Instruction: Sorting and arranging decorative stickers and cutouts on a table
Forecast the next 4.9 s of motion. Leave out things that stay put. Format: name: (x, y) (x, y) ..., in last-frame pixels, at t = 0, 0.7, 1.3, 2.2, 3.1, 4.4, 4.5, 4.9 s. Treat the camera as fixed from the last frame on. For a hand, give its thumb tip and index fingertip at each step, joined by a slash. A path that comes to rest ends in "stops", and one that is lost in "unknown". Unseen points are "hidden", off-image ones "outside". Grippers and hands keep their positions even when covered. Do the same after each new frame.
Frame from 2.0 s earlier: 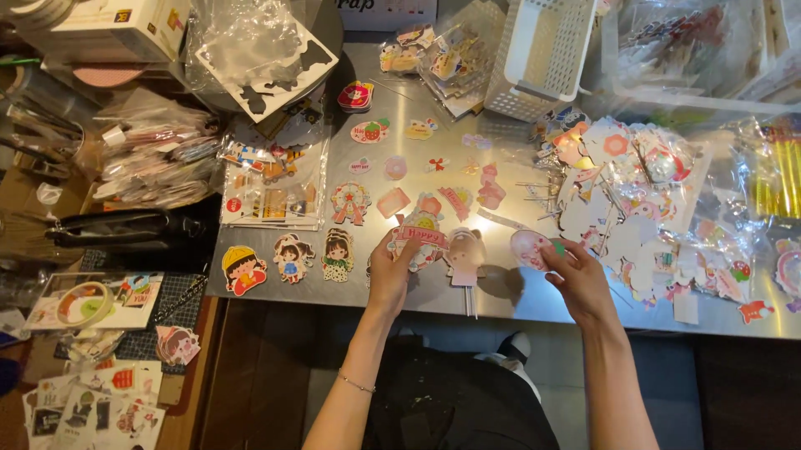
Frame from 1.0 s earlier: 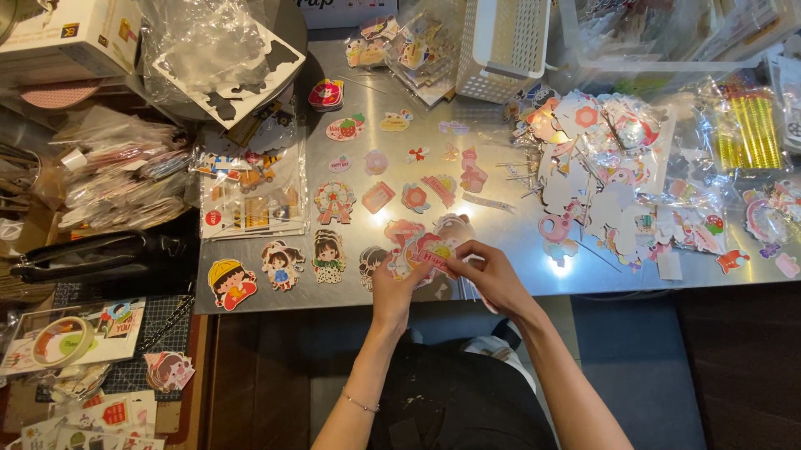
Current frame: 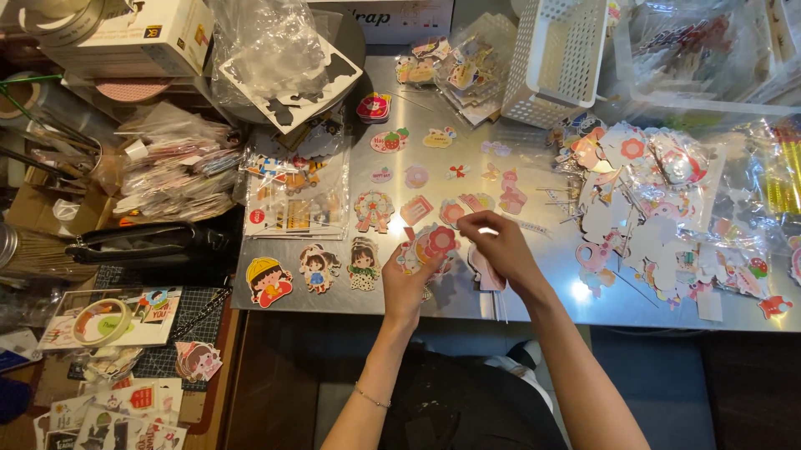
pink flower cutout: (441, 240) (394, 248) (437, 233) (454, 211) stops
round peach donut cutout: hidden hidden hidden (399, 230) (425, 174) (414, 173) stops
pink ferris wheel cutout: hidden hidden hidden hidden (360, 240) (360, 228) (365, 231) (386, 226)
left hand: (443, 254)/(426, 241) (397, 246)/(380, 236) (425, 234)/(412, 224) (399, 233)/(389, 225) (373, 230)/(367, 226) (364, 232)/(357, 221) (378, 234)/(367, 222) (376, 223)/(372, 218)
right hand: (458, 222)/(466, 220) (448, 215)/(460, 208) (436, 234)/(442, 232) (459, 215)/(464, 216) (429, 173)/(436, 164) (419, 169)/(434, 163) (400, 170)/(409, 166) (404, 220)/(404, 210)

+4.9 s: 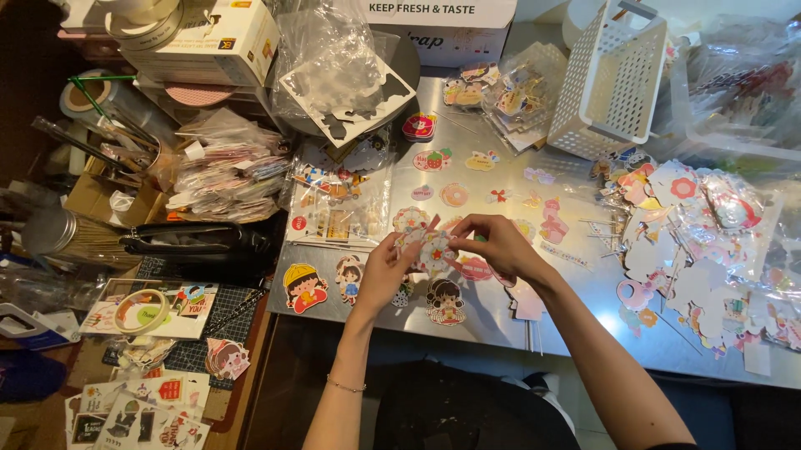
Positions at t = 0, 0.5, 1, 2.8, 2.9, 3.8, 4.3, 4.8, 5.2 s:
oval strawberry Happy B-day cutout: hidden hidden (516, 228) (487, 193) (457, 172) (433, 163) stops
pink ferris wheel cutout: (432, 250) (420, 271) (413, 227) stops
left hand: (422, 246)/(417, 240) (421, 285)/(412, 256) (402, 222)/(408, 205) unknown
right hand: (449, 245)/(450, 236) (436, 266)/(439, 268) (522, 242)/(505, 250) (498, 198)/(503, 192) (470, 176)/(479, 167) (487, 152)/(484, 154) (715, 316)/(716, 303) (779, 294)/(760, 279) (732, 287)/(728, 270)

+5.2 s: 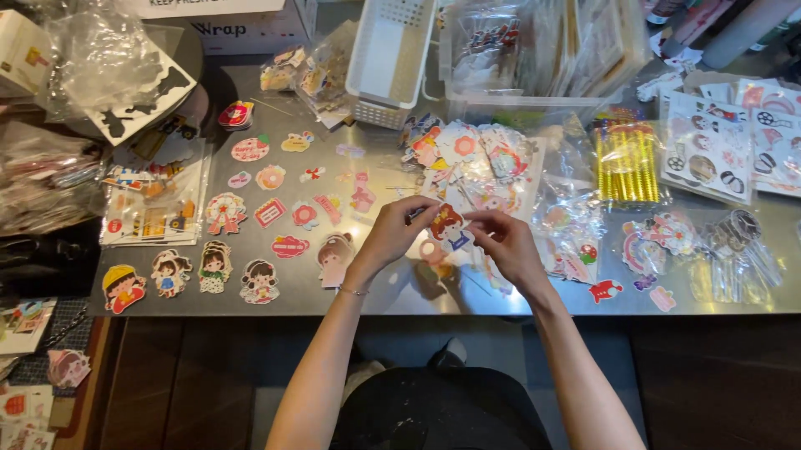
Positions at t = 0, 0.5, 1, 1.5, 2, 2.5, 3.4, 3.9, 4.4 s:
brown bear cutout with blue outfit: (449, 226) (451, 270) (697, 266) stops
girl cutout in blue dress: hidden hidden hidden hidden (485, 235) (439, 232) (170, 271) stops
left hand: (437, 210)/(443, 207) (405, 253)/(403, 249) (476, 274)/(478, 268) (513, 282)/(505, 244) (478, 239)/(478, 235) (438, 238)/(424, 223) (153, 276)/(132, 280) (458, 263)/(455, 247) (455, 219)/(430, 207)
right hand: (469, 231)/(467, 216) (446, 271)/(458, 270) (707, 274)/(694, 298) (522, 272)/(517, 256) (535, 256)/(543, 241) (451, 247)/(451, 244) (334, 239)/(338, 236) (530, 259)/(527, 255) (450, 254)/(450, 250)

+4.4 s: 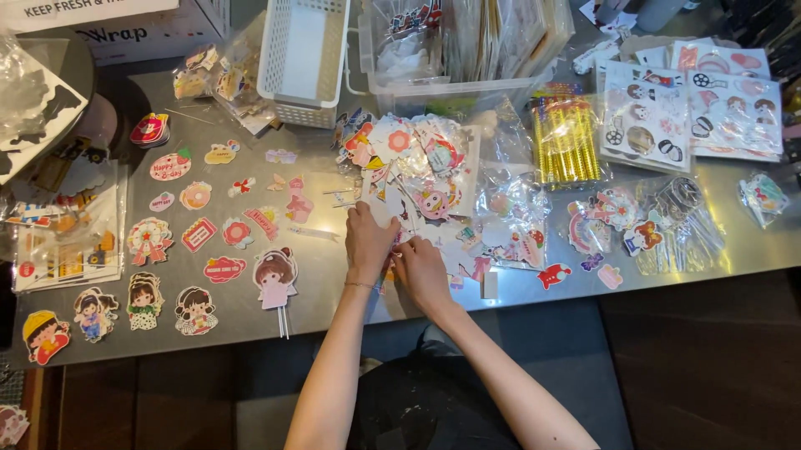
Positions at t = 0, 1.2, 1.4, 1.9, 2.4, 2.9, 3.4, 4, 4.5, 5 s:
girl cutout with red hair bows: hidden (215, 308) (210, 307) (176, 303) (177, 295) (156, 289) (148, 302) stops
brown-haired girl cutout in pink: hidden hidden hidden hidden hidden hidden hidden (364, 199) (307, 256) (248, 217)
left hand: (396, 221)/(370, 211) (188, 319)/(184, 313) (176, 318)/(173, 313) (138, 314)/(135, 316) (140, 311)/(138, 311) (155, 293)/(118, 282) (397, 228)/(408, 212) (342, 207)/(343, 201) (303, 271)/(297, 261) (98, 328)/(106, 318)
right hand: (396, 257)/(397, 253) (217, 305)/(228, 294) (222, 308)/(226, 300) (183, 304)/(184, 298) (180, 303)/(176, 299) (240, 261)/(239, 258) (418, 248)/(418, 241) (415, 233)/(411, 229) (302, 244)/(305, 237) (244, 212)/(253, 201)

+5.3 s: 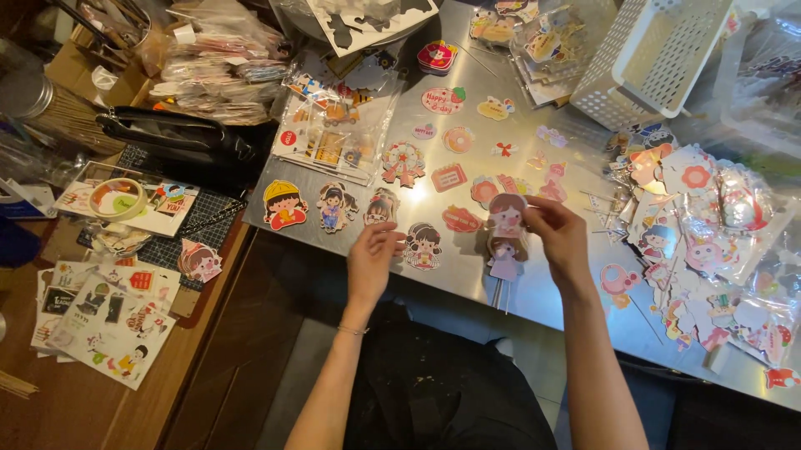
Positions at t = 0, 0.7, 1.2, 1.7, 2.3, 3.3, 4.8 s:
brown-haired girl cutout in pink: (507, 216) (210, 264) (203, 267) stops
black-haired girl topper in red: (658, 244) (658, 244) (658, 244) (658, 244) (648, 252) (654, 283) (654, 283)
pink flower cutout: (695, 177) (695, 177) (695, 177) (695, 177) (695, 177) (673, 187) (485, 199)
left hand: (395, 236)/(396, 226) (205, 276)/(193, 271) (195, 275)/(177, 278) (624, 260)/(626, 246) (620, 257)/(637, 253) (689, 204)/(680, 201) (629, 202)/(629, 192)
right hand: (523, 212)/(527, 198) (397, 235)/(393, 224) (493, 212)/(492, 202) (669, 275)/(674, 266) (688, 290)/(685, 283) (745, 257)/(744, 256) (656, 229)/(641, 229)

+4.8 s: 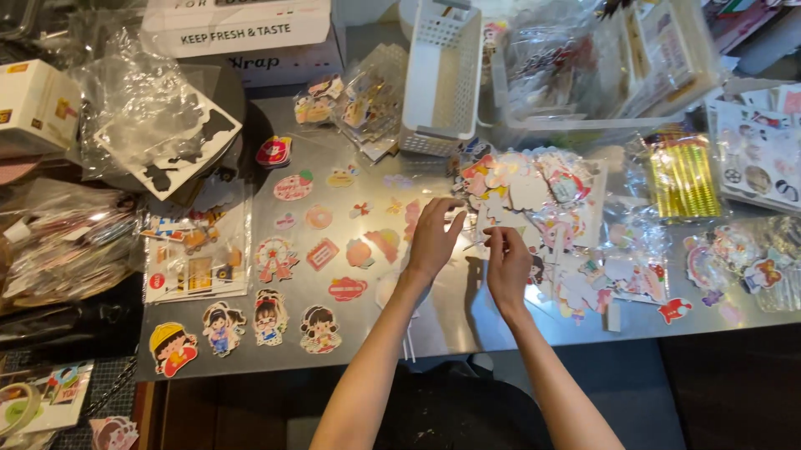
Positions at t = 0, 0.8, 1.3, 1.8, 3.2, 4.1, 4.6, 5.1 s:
pink ferris wheel cutout: hidden (507, 158) (394, 235) (272, 260) stops
pink rectangular calendar cutout: hidden hidden (462, 210) (338, 256) (314, 322) (324, 252) stops
small blue figure cutout with red hat: hidden hidden hidden hidden (425, 269) (413, 269) (316, 322) (225, 323)
left hand: (465, 214)/(463, 204) (516, 157)/(501, 160) (392, 240)/(398, 236) (272, 265)/(257, 265) (302, 317)/(294, 307) (324, 253)/(316, 259) (309, 324)/(305, 316) (229, 333)/(213, 333)
right hand: (494, 229)/(485, 233) (580, 213)/(567, 209) (467, 223)/(469, 218) (344, 268)/(348, 259) (429, 271)/(432, 249) (414, 268)/(428, 243) (341, 310)/(348, 281) (409, 284)/(412, 266)

